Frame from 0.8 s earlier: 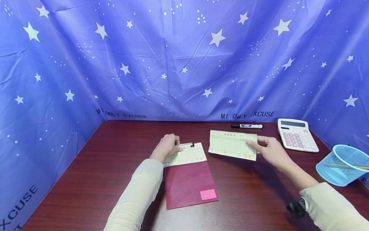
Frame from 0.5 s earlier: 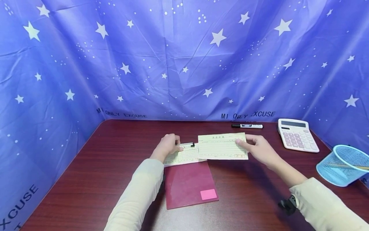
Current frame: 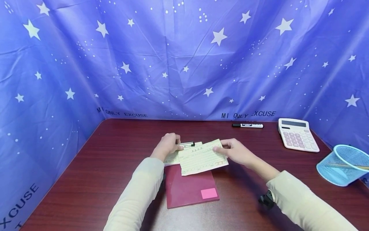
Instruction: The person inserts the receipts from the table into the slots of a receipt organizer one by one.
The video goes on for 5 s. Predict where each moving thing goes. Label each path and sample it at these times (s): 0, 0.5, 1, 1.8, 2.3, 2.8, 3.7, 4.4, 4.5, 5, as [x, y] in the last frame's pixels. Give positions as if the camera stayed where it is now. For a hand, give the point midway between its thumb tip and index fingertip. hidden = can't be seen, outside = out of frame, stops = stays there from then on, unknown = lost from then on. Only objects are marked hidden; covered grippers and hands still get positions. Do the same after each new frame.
pale yellow paper receipt: [203, 158] [190, 159] [186, 159] [183, 157] [183, 156] [183, 155] stops
right hand: [215, 150] [204, 152] [202, 155] [200, 155] [200, 154] [198, 153] [204, 152] stops

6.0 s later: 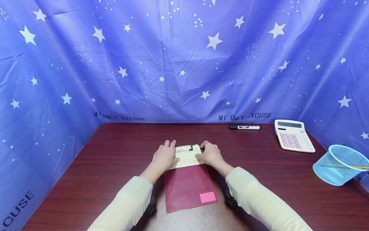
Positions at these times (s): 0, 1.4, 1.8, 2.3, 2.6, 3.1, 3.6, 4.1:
pale yellow paper receipt: [184, 157] [195, 155] stops
maroon clipboard receipt organizer: [187, 178] [197, 174] stops
left hand: [179, 152] [184, 155] [188, 156] stops
right hand: [202, 153] [209, 155] [199, 147] [196, 147] [196, 147] [196, 147] [206, 147] [213, 158]

